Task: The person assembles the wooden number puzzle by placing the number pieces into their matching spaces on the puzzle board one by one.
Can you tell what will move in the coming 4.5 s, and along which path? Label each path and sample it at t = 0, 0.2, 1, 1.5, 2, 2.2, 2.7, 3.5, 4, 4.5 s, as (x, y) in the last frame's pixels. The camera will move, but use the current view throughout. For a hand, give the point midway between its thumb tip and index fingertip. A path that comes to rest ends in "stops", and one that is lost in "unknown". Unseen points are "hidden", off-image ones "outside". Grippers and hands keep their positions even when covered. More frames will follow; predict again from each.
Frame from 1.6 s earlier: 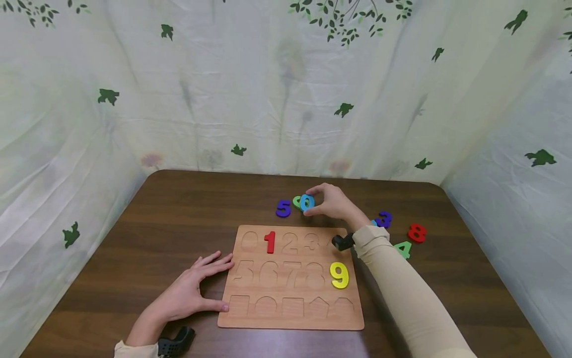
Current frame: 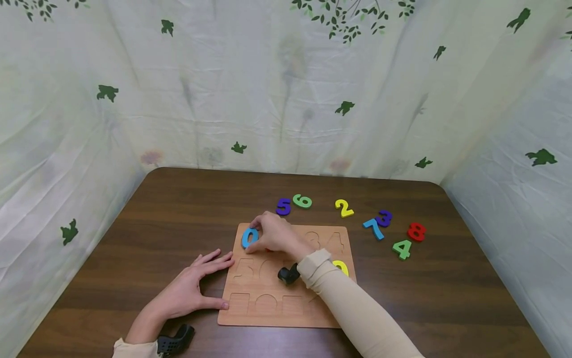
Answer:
right hand: (240, 239) (239, 240) (241, 238) (258, 222) (286, 207) (299, 205) (326, 202) (336, 206) stops

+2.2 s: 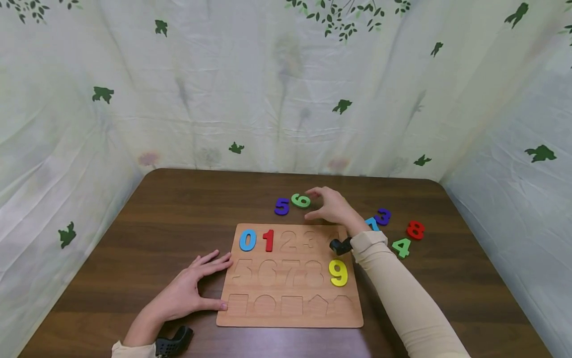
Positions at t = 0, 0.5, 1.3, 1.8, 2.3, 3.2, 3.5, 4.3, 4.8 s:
yellow number 2 piece: (342, 207) (342, 207) (343, 207) (341, 206) (339, 206) (335, 205) (328, 206) (309, 219) (298, 228)
right hand: (297, 205) (324, 201) (334, 205) (331, 205) (330, 206) (325, 205) (319, 206) (299, 221) (288, 230)

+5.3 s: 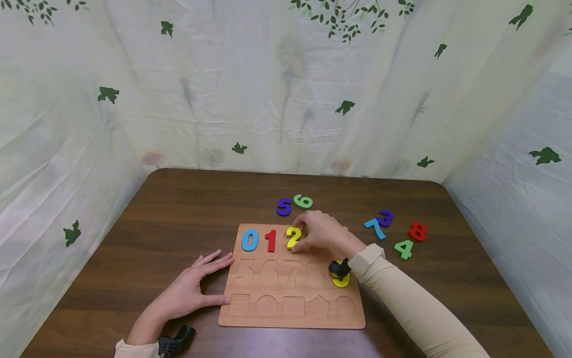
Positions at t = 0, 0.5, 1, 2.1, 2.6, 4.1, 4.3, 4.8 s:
right hand: (284, 238) (280, 242) (280, 242) (295, 225) (322, 199) (374, 212) stops

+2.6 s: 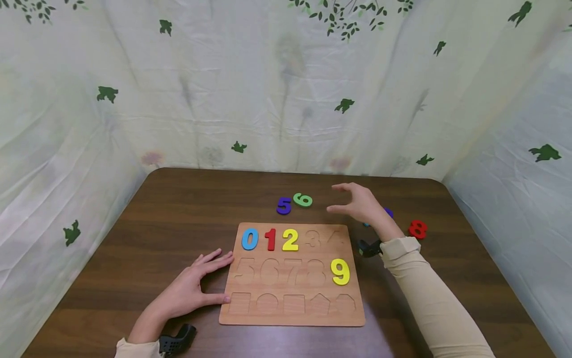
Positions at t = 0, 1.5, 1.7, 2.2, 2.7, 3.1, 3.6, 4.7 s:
right hand: (322, 197) (374, 211) (375, 212) (375, 210) (375, 210) (376, 210) (376, 210) (371, 209)

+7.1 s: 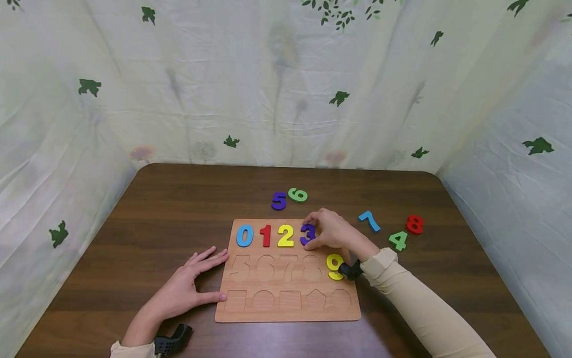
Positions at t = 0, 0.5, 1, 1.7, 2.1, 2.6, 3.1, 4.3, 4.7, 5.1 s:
green number 4 piece: (399, 241) (399, 241) (399, 241) (399, 241) (399, 241) (399, 241) (399, 240) (399, 239) (389, 235) (371, 228)
right hand: (296, 236) (295, 236) (307, 228) (345, 216) (366, 223) (382, 233) (386, 238) (388, 240) (379, 235) (361, 229)

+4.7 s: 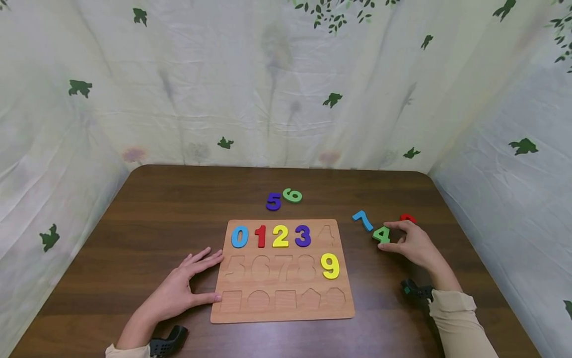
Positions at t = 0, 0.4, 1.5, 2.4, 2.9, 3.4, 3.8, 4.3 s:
green number 4 piece: (382, 235) (364, 228) (327, 233) stops
right hand: (372, 235) (355, 228) (317, 234) (317, 234) (317, 234) (316, 225) (301, 210) (275, 202)

